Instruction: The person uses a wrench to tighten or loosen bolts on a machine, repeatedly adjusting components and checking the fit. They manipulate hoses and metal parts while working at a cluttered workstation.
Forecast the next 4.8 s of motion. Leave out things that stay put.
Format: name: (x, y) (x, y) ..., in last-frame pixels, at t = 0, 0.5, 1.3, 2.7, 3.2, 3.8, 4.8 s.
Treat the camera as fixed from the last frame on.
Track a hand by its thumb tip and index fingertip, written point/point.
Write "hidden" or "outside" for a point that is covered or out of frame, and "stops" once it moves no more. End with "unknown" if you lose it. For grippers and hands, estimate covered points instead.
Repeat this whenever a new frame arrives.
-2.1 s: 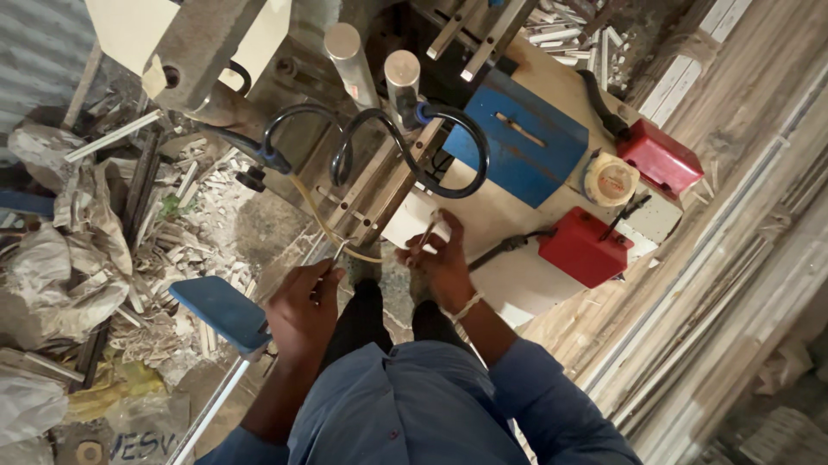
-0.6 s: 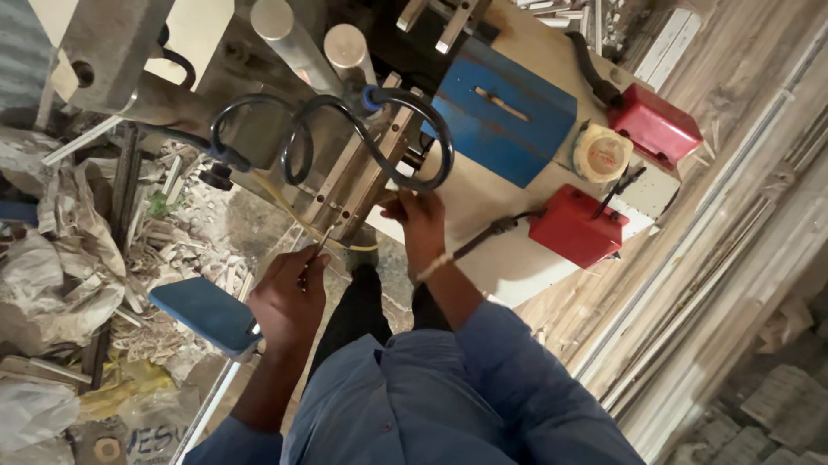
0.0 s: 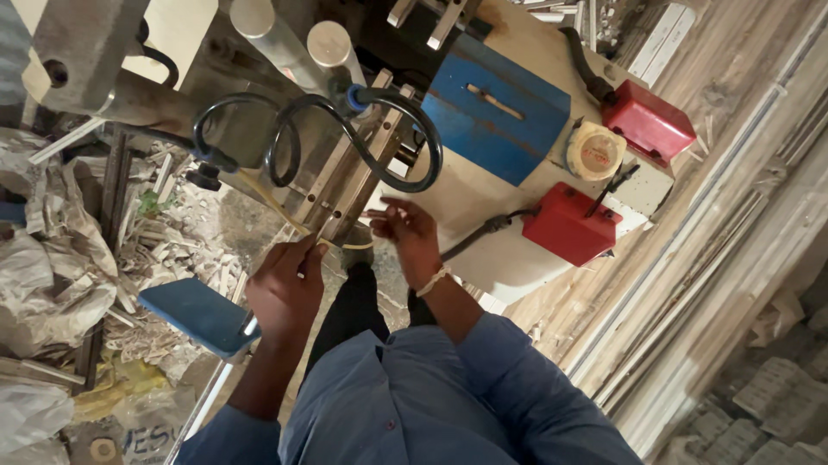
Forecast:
small open-end steel wrench: (378, 216) (367, 234) hidden (377, 257) (379, 261) (371, 269) (361, 268)
L-shaped hex key: (317, 239) (325, 231) (342, 227) (311, 223) (320, 217) (327, 226) (332, 230)
left hand: (320, 245)/(312, 236) (325, 240)/(324, 216) (352, 232)/(337, 210) (309, 230)/(301, 215) (319, 226)/(314, 211) (328, 235)/(326, 216) (330, 243)/(327, 226)
right hand: (391, 205)/(382, 198) (373, 236)/(358, 238) (362, 255)/(356, 256) (364, 275)/(354, 277) (370, 279)/(356, 278) (361, 286)/(348, 285) (353, 286)/(340, 285)

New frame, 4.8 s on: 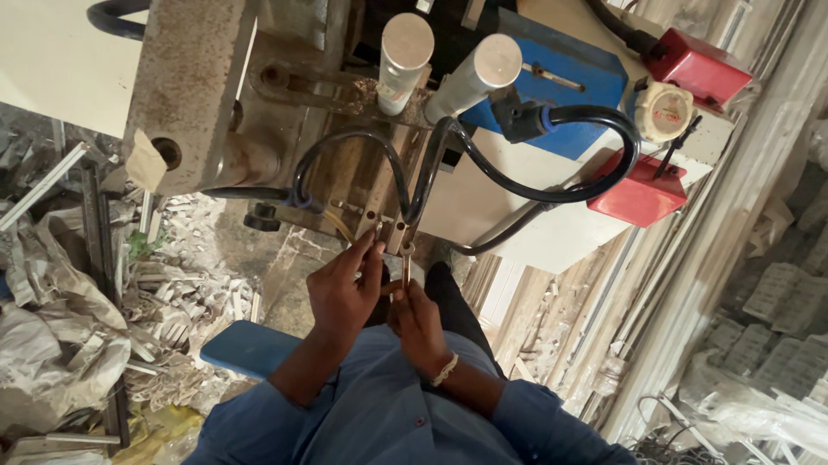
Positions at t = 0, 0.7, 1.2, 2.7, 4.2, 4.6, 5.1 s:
small open-end steel wrench: (406, 269) hidden hidden (425, 291) (427, 253) (440, 272) (362, 247)
L-shaped hex key: (376, 238) hidden hidden (442, 329) (479, 258) (473, 219) (434, 193)
right hand: (404, 288)/(388, 290) (457, 283)/(439, 279) (494, 288)/(483, 281) (439, 317)/(446, 297) (515, 267)/(555, 245) (481, 224)/(470, 213) (442, 171)/(438, 168)

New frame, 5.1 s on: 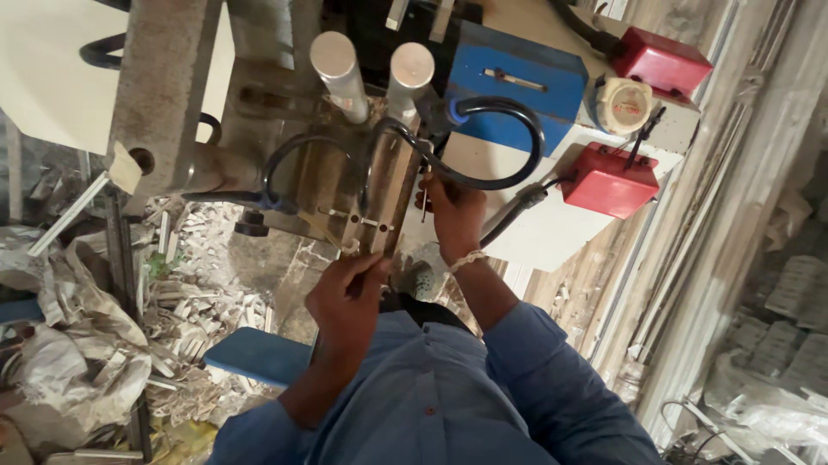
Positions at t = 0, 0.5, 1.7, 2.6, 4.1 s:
small open-end steel wrench: (356, 252) (347, 256) (338, 251) (339, 254) (360, 254)
L-shaped hex key: (426, 200) (423, 202) hidden hidden (400, 292)
left hand: (384, 262)/(375, 253) (374, 262)/(366, 254) (361, 259)/(351, 251) (360, 262)/(354, 253) (379, 271)/(379, 253)
right hand: (431, 179)/(428, 177) (428, 172)/(429, 171) (440, 158)/(445, 151) (434, 154)/(437, 141) (413, 257)/(422, 256)

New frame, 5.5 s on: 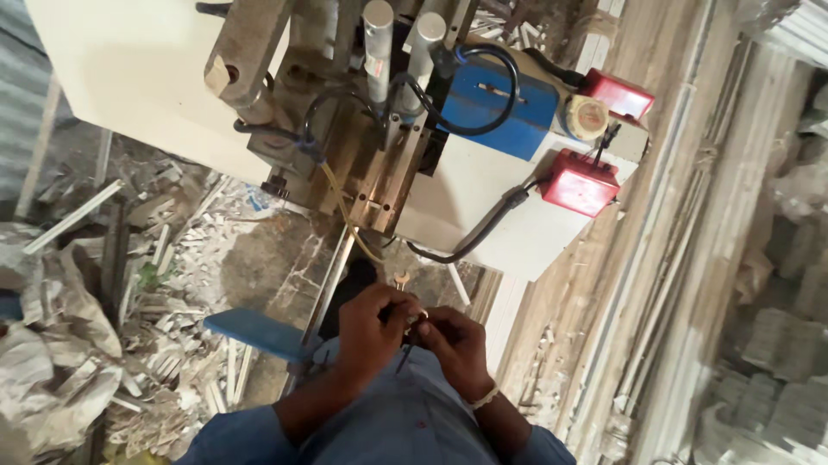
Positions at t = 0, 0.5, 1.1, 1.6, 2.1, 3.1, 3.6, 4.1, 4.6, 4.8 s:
small open-end steel wrench: (401, 289) (371, 263) (412, 268) (455, 260) (460, 240) (445, 243) (416, 236) (405, 217) (402, 213) (406, 224)
L-shaped hex key: (408, 346) (440, 316) (417, 289) (418, 305) (378, 225) (377, 221) (376, 215) stops
left hand: (410, 305)/(409, 303) (375, 238)/(370, 234) (415, 265)/(412, 265) (417, 296)/(426, 293) (380, 230)/(376, 216) (375, 227)/(377, 214) (364, 229)/(374, 216) stops
right hand: (424, 327)/(419, 318) (448, 302)/(447, 295) (420, 279)/(412, 277) (456, 268)/(449, 268) (464, 253)/(460, 252) (450, 254)/(446, 254) (432, 234)/(421, 233) (420, 209)/(418, 214) (406, 205)/(409, 216) (413, 216)/(406, 231)

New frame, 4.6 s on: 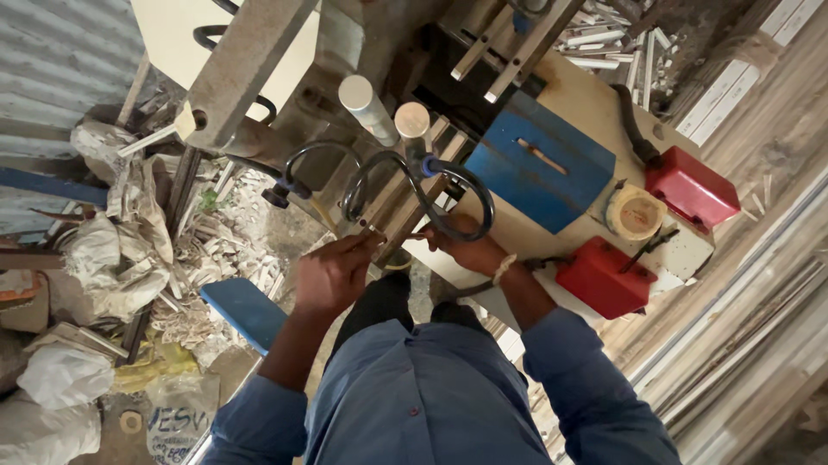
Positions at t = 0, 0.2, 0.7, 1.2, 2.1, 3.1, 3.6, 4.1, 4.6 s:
small open-end steel wrench: (418, 236) (419, 249) (417, 238) (397, 271) (421, 247) (400, 257) hidden hidden hidden
right hand: (424, 230)/(426, 240) (428, 244)/(417, 255) (426, 224)/(417, 234) (396, 286)/(393, 275) (431, 245)/(425, 236) (414, 200)/(399, 200) (408, 190)/(381, 186) (403, 183)/(376, 185) (397, 194)/(381, 191)

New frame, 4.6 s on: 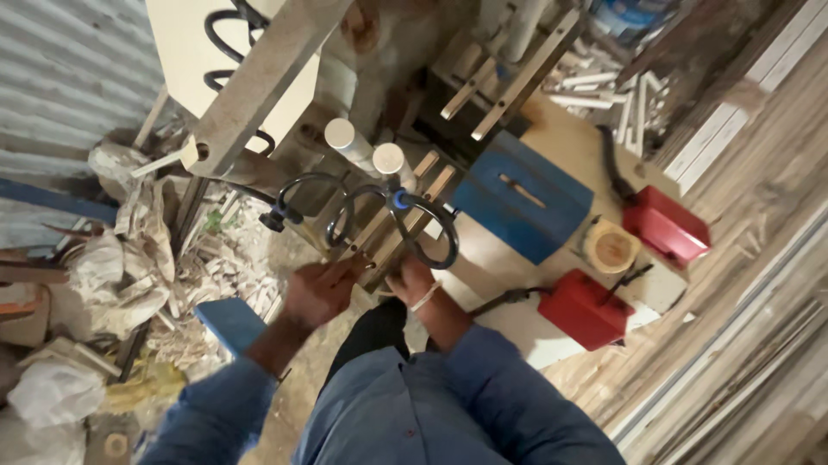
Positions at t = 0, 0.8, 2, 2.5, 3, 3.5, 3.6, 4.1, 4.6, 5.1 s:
small open-end steel wrench: hidden hidden outside outside (774, 13) (572, 6) outside (577, 7) (554, 54) outside
L-shaped hex key: (365, 265) hidden outside outside (583, 127) (501, 127) (496, 130) (588, 72) (507, 141) (487, 142)
left hand: (348, 275)/(360, 266) (409, 387)/(407, 389) outside outside (597, 151)/(586, 143) (519, 131)/(509, 146) (513, 130)/(510, 147) (612, 67)/(590, 73) (509, 134)/(502, 143) (494, 142)/(486, 152)
right hand: (390, 222)/(375, 219) (535, 407)/(535, 398) outside outside (794, 11)/(767, 11) (584, 12)/(576, 20) (563, 1)/(551, 13) (586, 28)/(570, 35) (557, 71)/(551, 71) (550, 6)/(545, 6)

